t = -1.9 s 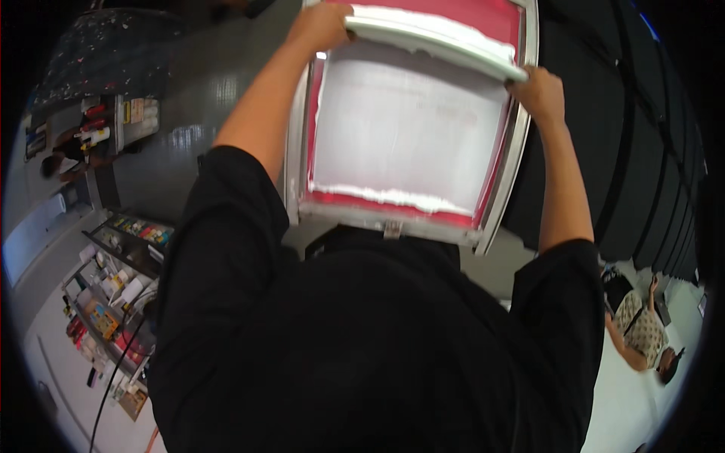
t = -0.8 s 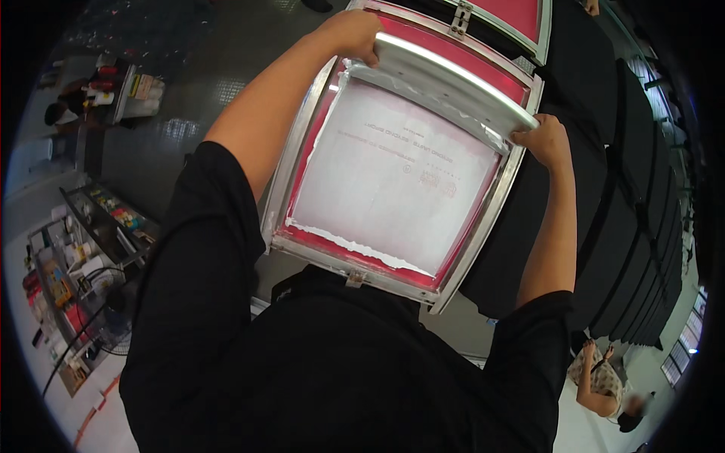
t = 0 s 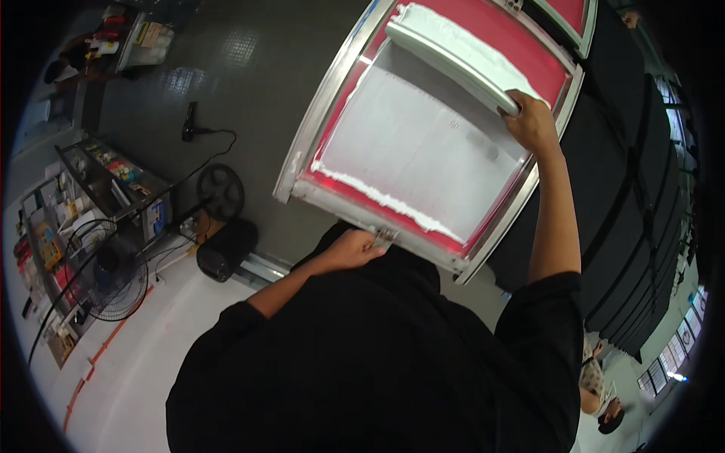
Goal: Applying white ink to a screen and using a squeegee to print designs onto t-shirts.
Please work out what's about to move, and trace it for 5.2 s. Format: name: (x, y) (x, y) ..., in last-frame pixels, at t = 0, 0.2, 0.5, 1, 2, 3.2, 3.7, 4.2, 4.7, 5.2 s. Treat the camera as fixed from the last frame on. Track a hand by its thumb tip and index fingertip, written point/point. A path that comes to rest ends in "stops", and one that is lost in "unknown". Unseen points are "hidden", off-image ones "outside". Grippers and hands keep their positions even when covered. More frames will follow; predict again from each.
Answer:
aluminum printing frame with red screen: (436, 125) (432, 119) (435, 109) (469, 131) (496, 129) (496, 133) (494, 130) (493, 128) (487, 127) (486, 131)
metal squeegee with green blade: (455, 68) (414, 166) (397, 212) (533, 178) (566, 200) (560, 195) (565, 196) stops
left hand: (383, 251)/(366, 253) (386, 249)/(369, 252) (386, 250)/(374, 249) (309, 135)/(304, 149) (351, 161)/(337, 164) (533, 27)/(529, 16) (530, 12)/(525, 12) (525, 4)/(520, 4) (397, 39)/(382, 39) (358, 147)/(340, 153)
right hand: (507, 111)/(506, 97) (460, 206)/(456, 188) (434, 246)/(434, 227) (539, 187)/(527, 191) (573, 212)/(560, 208) (559, 212)/(548, 208) (564, 218)/(550, 212) (564, 219)/(550, 213) (562, 217)/(550, 209) (569, 215)/(558, 205)

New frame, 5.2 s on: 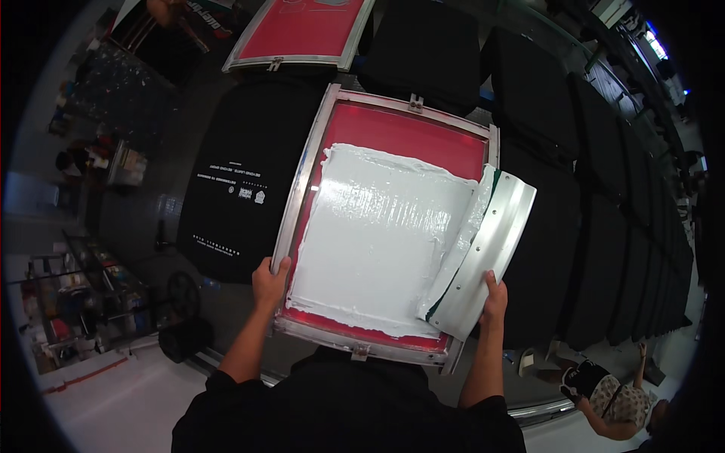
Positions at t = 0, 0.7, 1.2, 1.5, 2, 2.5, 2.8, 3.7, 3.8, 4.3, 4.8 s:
metal squeegee with green blade: (489, 256) (488, 253) (487, 251) (488, 253) (456, 213) (398, 200) (370, 297) (361, 330) (361, 330) (356, 336) (418, 174)
left hand: (286, 256)/(277, 263) (289, 256)/(281, 261) (288, 251)/(281, 255) (296, 253)/(285, 251) (357, 361)/(353, 348) (359, 355)/(356, 357) (360, 356)/(359, 355) (291, 303)/(290, 304) (291, 306)/(291, 307) (293, 319)/(297, 314) (351, 161)/(348, 149)
right hand: (490, 270)/(482, 266) (489, 267)/(481, 263) (489, 266)/(480, 264) (488, 267)/(480, 265) (461, 240)/(465, 235) (427, 227)/(419, 212) (417, 313)/(404, 294) (436, 349)/(438, 338) (434, 349)/(438, 339) (430, 353)/(431, 348) (482, 207)/(487, 196)

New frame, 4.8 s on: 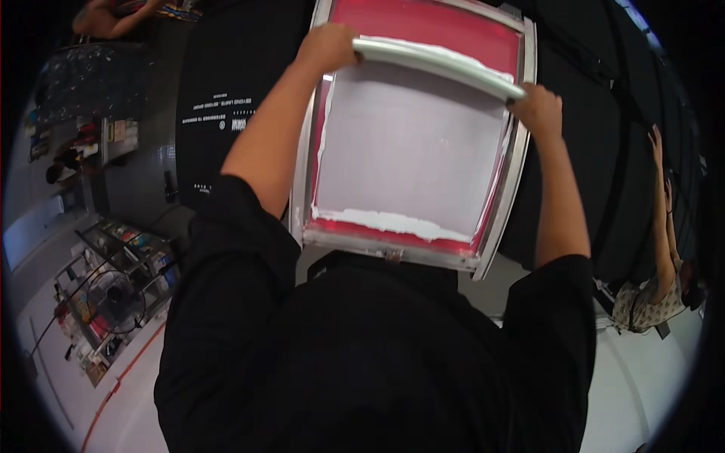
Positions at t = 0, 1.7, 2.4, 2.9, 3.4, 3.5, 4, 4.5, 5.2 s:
aluminum printing frame with red screen: (415, 127) (415, 127) (415, 127) (416, 130) (413, 108) (410, 110) (406, 123) (499, 158) (509, 155)
metal squeegee with green blade: (439, 66) (437, 75) (420, 50) (397, 99) (398, 220) (409, 183) (511, 157) (583, 218) (586, 198)
left hand: (357, 58)/(351, 45) (357, 67)/(349, 53) (378, 157)/(371, 154) (400, 267)/(385, 268) (399, 263)/(383, 264) (390, 254)/(372, 256) (304, 203)/(296, 216) (416, 214)/(398, 213) (454, 223)/(436, 223)
right hand: (515, 104)/(520, 93) (513, 111)/(520, 100) (490, 70)/(493, 52) (457, 125)/(450, 111) (437, 245)/(430, 224) (443, 221)/(445, 200) (519, 166)/(509, 168) (586, 230)/(577, 223) (590, 207)/(581, 204)

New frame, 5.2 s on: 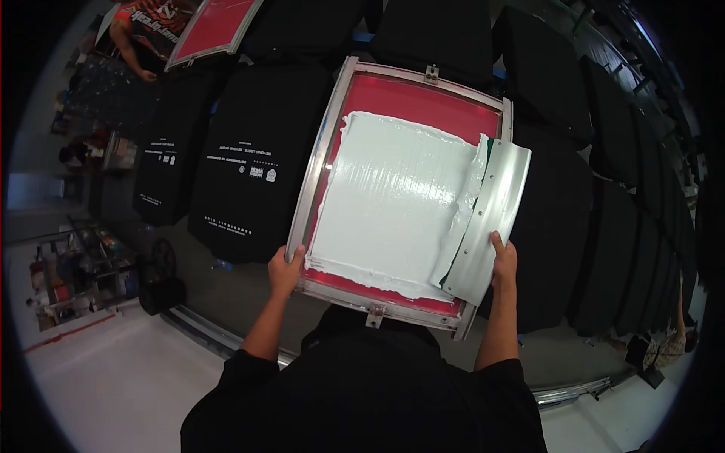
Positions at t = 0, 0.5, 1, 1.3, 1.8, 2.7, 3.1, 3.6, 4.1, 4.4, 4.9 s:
metal squeegee with green blade: (491, 222) (431, 157) (403, 204) (378, 287) (378, 294) (425, 150) (383, 293) (429, 156) (397, 254) (437, 145) (441, 132)
left hand: (305, 247)/(296, 249) (374, 328)/(367, 323) (371, 324)/(373, 320) (363, 319)/(345, 310) (310, 279)/(316, 271) (362, 136)/(356, 127) (317, 278)/(321, 270) (364, 140)/(358, 130) (327, 240)/(330, 236) (370, 135)/(364, 123) (387, 109)/(379, 91)
right hand: (494, 231)/(488, 232) (448, 181)/(454, 173) (442, 221)/(433, 204) (415, 306)/(405, 287) (448, 319)/(451, 310) (491, 184)/(497, 179) (453, 315)/(455, 310) (490, 189)/(498, 184) (470, 283)/(471, 275) (493, 179)/(501, 167) (495, 156)/(503, 146)

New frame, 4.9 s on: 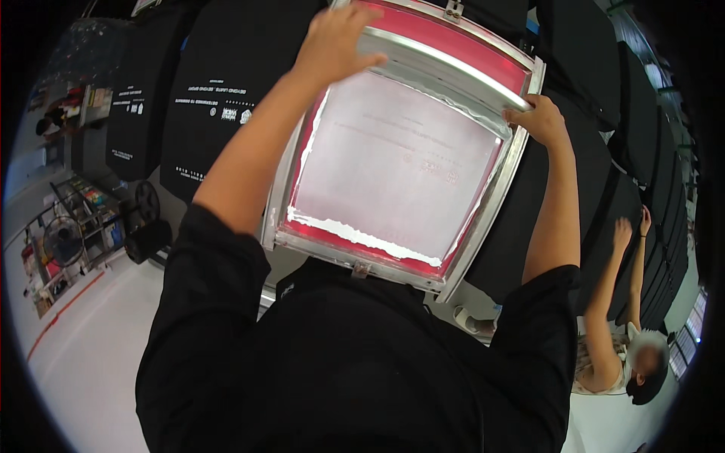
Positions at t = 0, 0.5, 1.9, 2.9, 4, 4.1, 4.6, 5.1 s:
aluminum printing frame with red screen: (406, 140) (408, 148) (389, 140) (467, 145) (472, 151) (472, 148) (485, 155) (485, 155)
metal squeegee with green blade: (449, 75) (406, 76) (485, 185) (552, 193) (495, 184) (486, 214) (472, 242) (472, 244)
left hand: (382, 43)/(374, 20) (362, 284)/(350, 283) (273, 201)/(266, 211) (390, 190)/(374, 191) (452, 270)/(448, 269) (454, 270)/(446, 265) (410, 226)/(416, 220) (422, 232)/(426, 226)
right hand: (510, 116)/(520, 106) (461, 100)/(462, 86) (492, 193)/(482, 194) (554, 201)/(544, 197) (520, 205)/(517, 190) (512, 232)/(506, 215) (516, 263)/(520, 247) (513, 262)/(516, 258)

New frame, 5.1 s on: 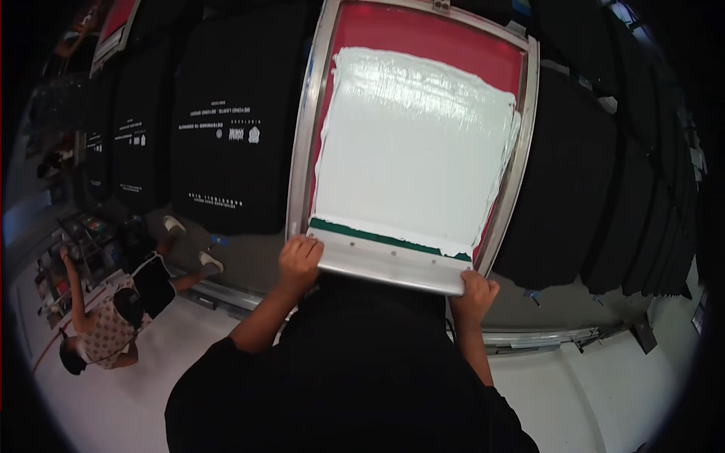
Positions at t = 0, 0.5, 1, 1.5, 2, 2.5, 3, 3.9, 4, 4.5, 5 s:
aluminum printing frame with red screen: (417, 134) (417, 134) (417, 134) (417, 134) (417, 134) (417, 134) (418, 137) (421, 137) (420, 143) (429, 158) (504, 183)
metal squeegee with green blade: (392, 258) (441, 94) (408, 209) (417, 196) (433, 140) (457, 60) (425, 59) (418, 219) (458, 173) (531, 192) (577, 237)
left hand: (319, 250)/(323, 242) (357, 79)/(350, 68) (325, 197)/(329, 193) (318, 175)/(325, 166) (346, 126)/(352, 119) (374, 52)/(369, 36) (394, 289)/(381, 290) (393, 281)/(375, 280) (365, 253)/(349, 240) (315, 233)/(312, 244) (414, 216)/(405, 218)
right hand: (463, 276)/(465, 271) (514, 138)/(521, 130) (485, 240)/(488, 232) (501, 230)/(504, 215) (509, 174)/(513, 167) (527, 106)/(536, 96) (479, 81)/(482, 67) (450, 256)/(453, 236) (477, 227)/(486, 216) (538, 205)/(526, 203) (579, 249)/(569, 244)

